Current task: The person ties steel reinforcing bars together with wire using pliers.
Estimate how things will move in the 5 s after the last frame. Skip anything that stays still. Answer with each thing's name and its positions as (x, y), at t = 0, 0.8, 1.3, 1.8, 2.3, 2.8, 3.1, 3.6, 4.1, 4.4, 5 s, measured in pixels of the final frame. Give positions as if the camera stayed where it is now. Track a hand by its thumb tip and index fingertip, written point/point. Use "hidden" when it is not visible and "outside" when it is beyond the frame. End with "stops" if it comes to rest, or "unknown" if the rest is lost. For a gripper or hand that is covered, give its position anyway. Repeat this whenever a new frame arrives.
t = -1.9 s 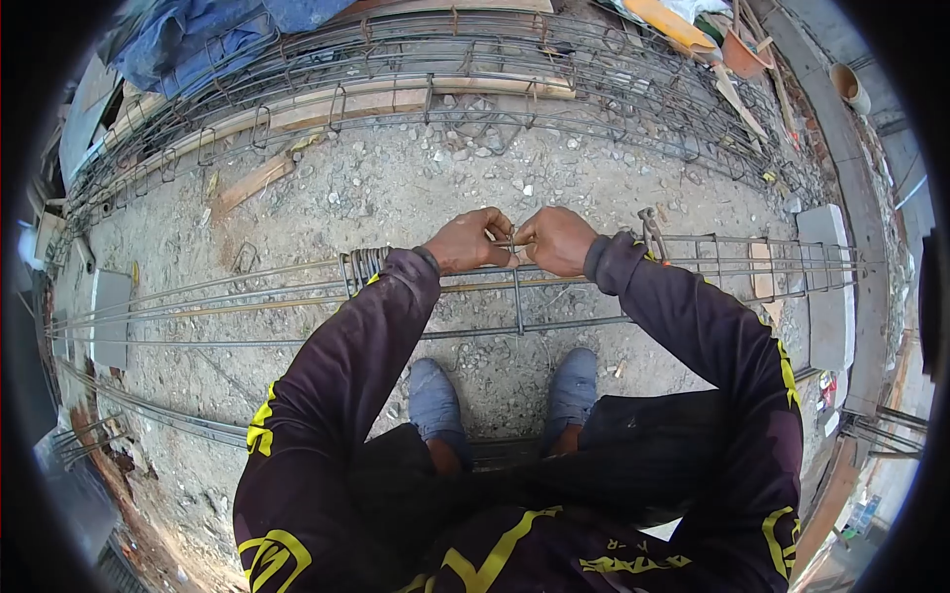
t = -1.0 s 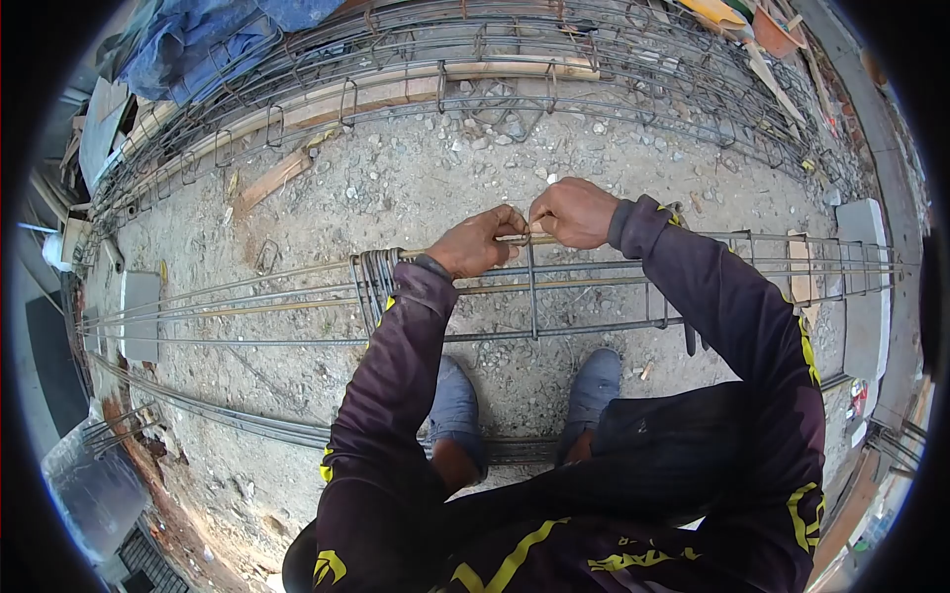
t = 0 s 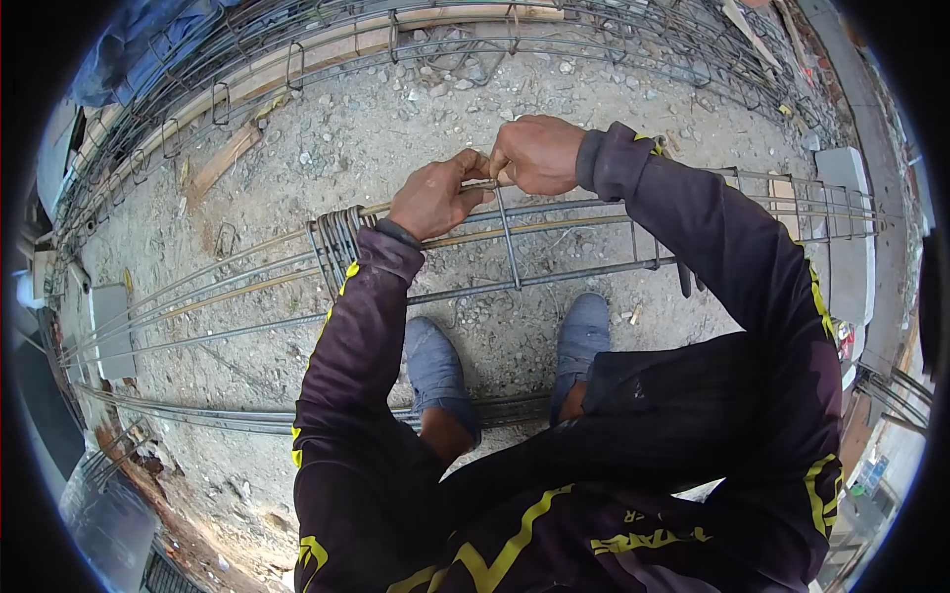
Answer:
thin dark tie wire: (494, 175) (491, 170) (500, 161) (510, 163) (505, 155) (509, 162) (539, 165) (563, 185) (539, 188) (540, 185) (511, 176)
right hand: (511, 176)/(501, 176) (504, 164)/(499, 167) (516, 153)/(520, 149) (529, 159)/(529, 158) (524, 145)/(512, 144) (524, 157)/(516, 157) (506, 163)/(510, 161) (526, 180)/(528, 193) (556, 203)/(555, 187) (561, 210)/(547, 204) (546, 206)/(546, 195)

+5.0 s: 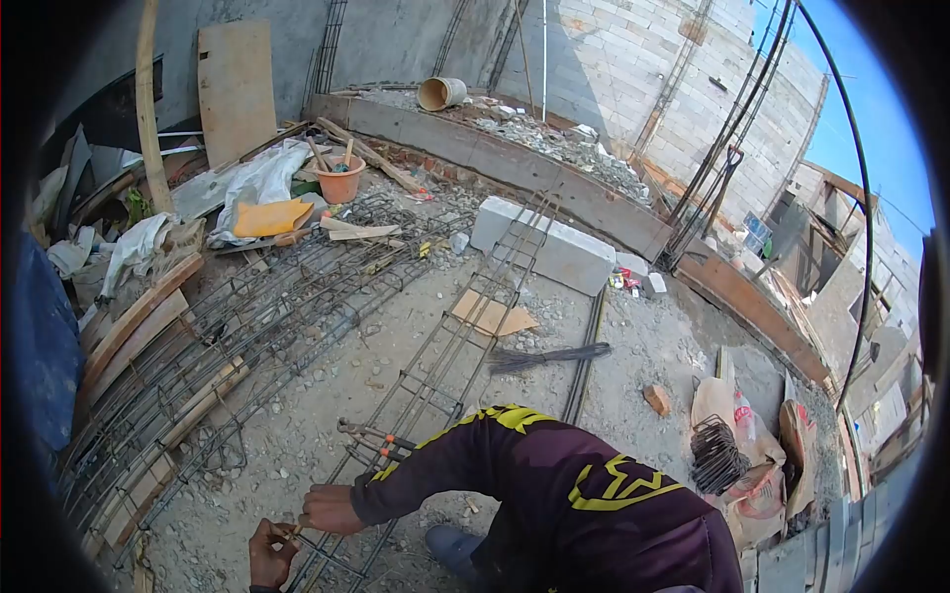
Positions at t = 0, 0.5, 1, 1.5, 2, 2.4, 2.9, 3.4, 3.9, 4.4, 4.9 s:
pliers with black and orange handles: (389, 443) (389, 443) (389, 443) (389, 443) (389, 443) (389, 443) (389, 443) (389, 443) (389, 447) (389, 452) (385, 424)
thin dark tie wire: (298, 525) (302, 524) (298, 516) (352, 523) (340, 520) (289, 519) (276, 524) (282, 521) (277, 505) (272, 479) (272, 479)
left hand: (298, 545)/(280, 537) (298, 543)/(282, 539) (293, 542)/(283, 530) (294, 542)/(285, 531) (297, 543)/(289, 531) (297, 543)/(290, 534) (295, 543)/(285, 536) (298, 532)/(294, 538) (296, 536)/(292, 535) (311, 547)/(286, 555) (304, 540)/(303, 547)
right hand: (331, 524)/(325, 518) (322, 520)/(316, 505) (305, 519)/(311, 510) (321, 536)/(329, 533) (320, 533)/(326, 533) (287, 512)/(287, 513) (273, 518)/(268, 519) (280, 512)/(280, 505) (272, 505)/(274, 500) (389, 460)/(368, 431) (402, 436)/(383, 420)

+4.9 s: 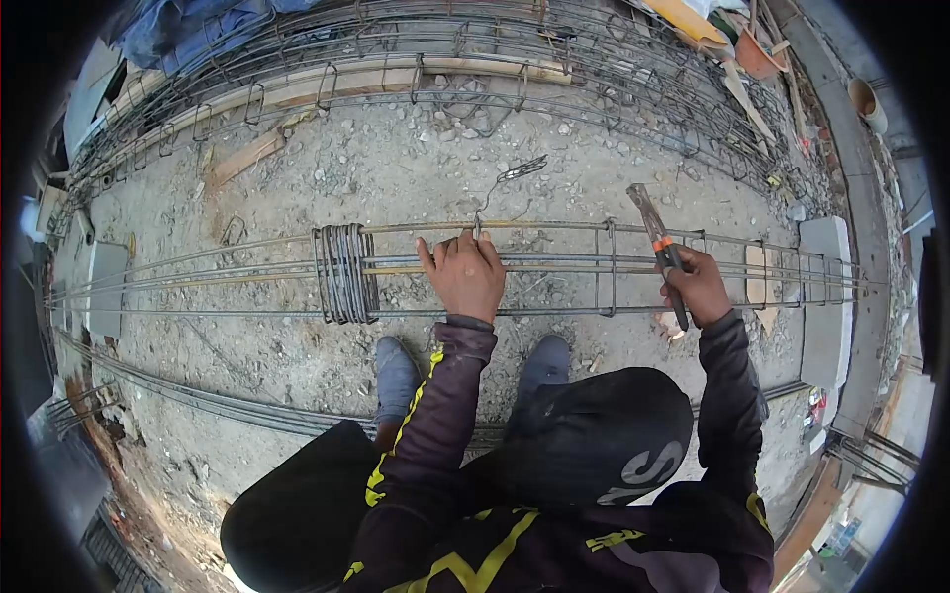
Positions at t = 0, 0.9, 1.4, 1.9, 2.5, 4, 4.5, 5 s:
pliers with black and orange handles: (662, 249) (491, 161) (472, 156) (474, 151) (477, 165) (460, 164) (467, 190) (473, 223)
thin dark tie wire: (520, 170) (520, 170) (520, 170) (520, 170) (485, 169) (482, 172) (493, 176) (511, 193)
right hand: (663, 274)/(661, 244) (572, 129)/(503, 134) (538, 110)/(476, 127) (523, 116)/(491, 119) (510, 157)/(493, 152) (495, 160)/(482, 151) (568, 195)/(570, 172) (571, 232)/(571, 206)

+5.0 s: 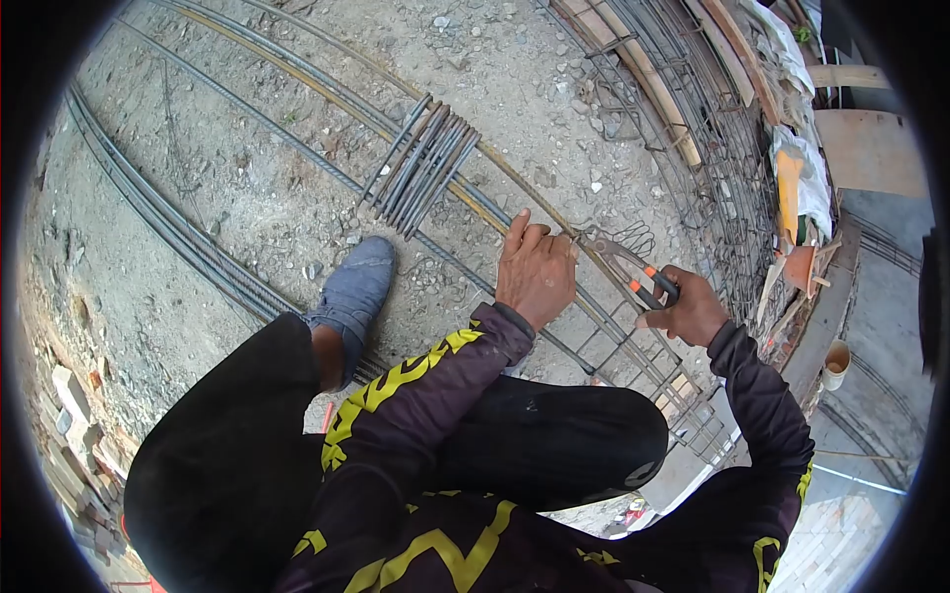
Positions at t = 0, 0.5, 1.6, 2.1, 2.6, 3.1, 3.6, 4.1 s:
pliers with black and orange handles: (638, 276) (659, 230) (689, 235) (671, 244) (672, 233) (682, 250) (683, 303) (715, 340)
thin dark tie wire: (632, 240) (634, 289) hidden hidden hidden hidden hidden (725, 331)
left hand: (571, 253)/(566, 241) (573, 253)/(569, 245) (679, 250)/(676, 218) (692, 256)/(689, 229) (682, 243)/(685, 212) (686, 263)/(694, 225) (704, 266)/(713, 193) (737, 265)/(741, 257)
right hand: (649, 316)/(665, 298) (701, 243)/(699, 234) (725, 246)/(717, 210) (706, 296)/(717, 287) (716, 236)/(721, 229) (711, 267)/(723, 245) (689, 356)/(701, 335) (710, 417)/(687, 383)

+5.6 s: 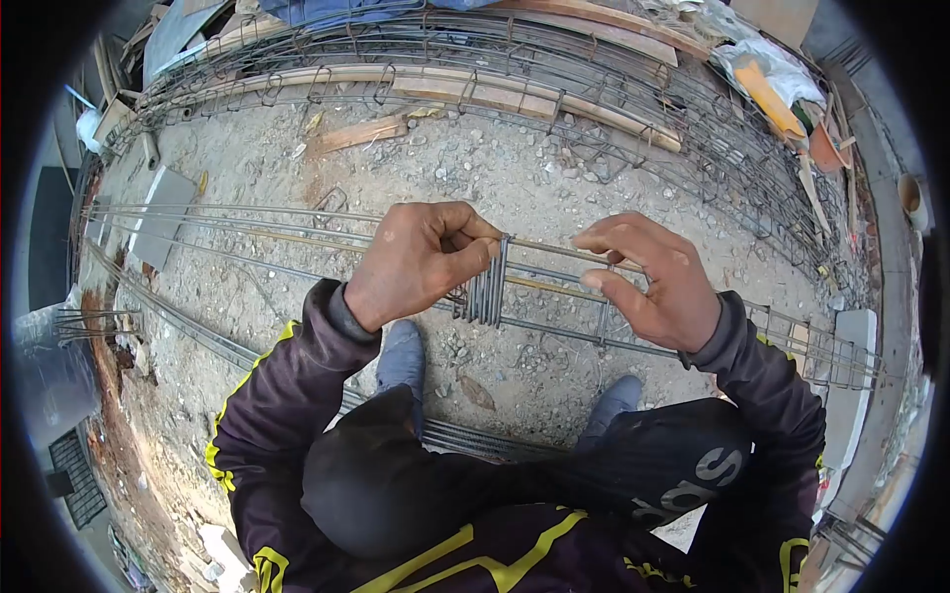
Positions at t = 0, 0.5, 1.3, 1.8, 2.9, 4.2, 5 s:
thin dark tie wire: (497, 242) (426, 238) (574, 369) (482, 347) (442, 336) hidden (444, 339)
bunch of steel stirrups: (481, 285) (481, 285) (481, 285) (481, 285) (420, 270) (345, 259) (332, 242)
single steel stirrup: hidden hidden hidden hidden hidden (376, 262) (447, 269)
left hand: (487, 248)/(485, 246) (415, 245)/(414, 250) (428, 230)/(441, 234) (486, 327)/(498, 303) (437, 257)/(449, 236) (394, 245)/(394, 222) (448, 222)/(441, 200)
right hand: (599, 280)/(594, 247) (438, 253)/(447, 237) (556, 372)/(562, 369) (476, 362)/(469, 356) (465, 304)/(451, 312) (357, 289)/(362, 298) (440, 309)/(441, 304)

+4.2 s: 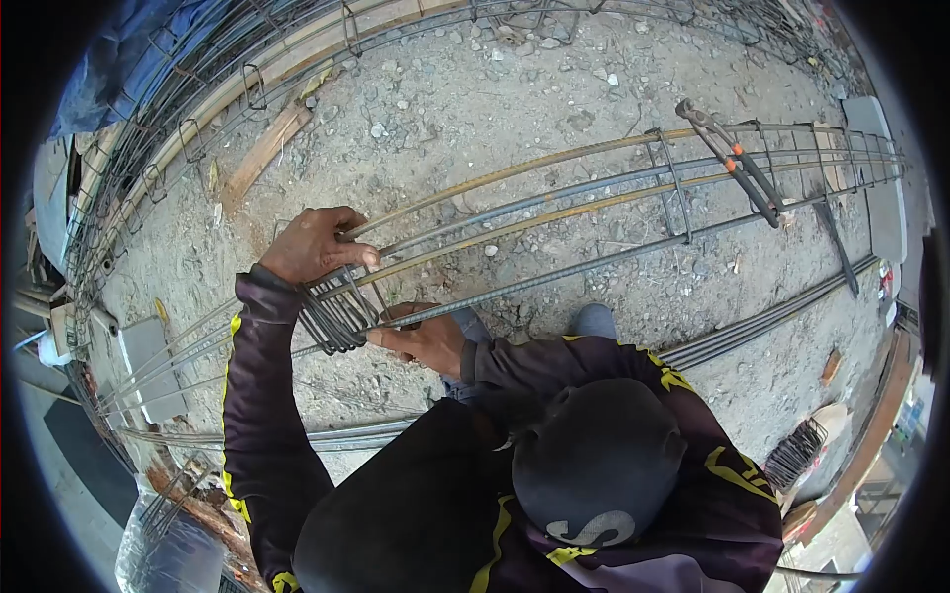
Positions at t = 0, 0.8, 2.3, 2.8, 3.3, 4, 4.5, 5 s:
thin dark tie wire: hidden (508, 328) (307, 193) (391, 205) (315, 253) (438, 305) (538, 346) (510, 312)
bunch of steel stirrups: (335, 308) (308, 298) (308, 298) (308, 298) (274, 320) (242, 332) stops
single steel stirrup: (373, 291) (465, 248) (464, 246) (464, 246) (464, 246) (464, 246) (464, 246) (473, 250)
single steel stirrup: hidden hidden (360, 279) (359, 280) (297, 311) (261, 325) stops
left hand: (381, 263)/(361, 227) (433, 195)/(402, 168) (336, 347)/(356, 304) (340, 342)/(361, 295) (277, 360)/(289, 328) (262, 399)/(268, 383) (447, 221)/(436, 170) (474, 212)/(454, 186)
right hand: (373, 338)/(384, 336) (484, 299)/(478, 286) (304, 238)/(306, 234) (337, 253)/(335, 225) (266, 288)/(275, 265) (223, 257)/(238, 224) (526, 365)/(528, 341) (487, 315)/(504, 313)

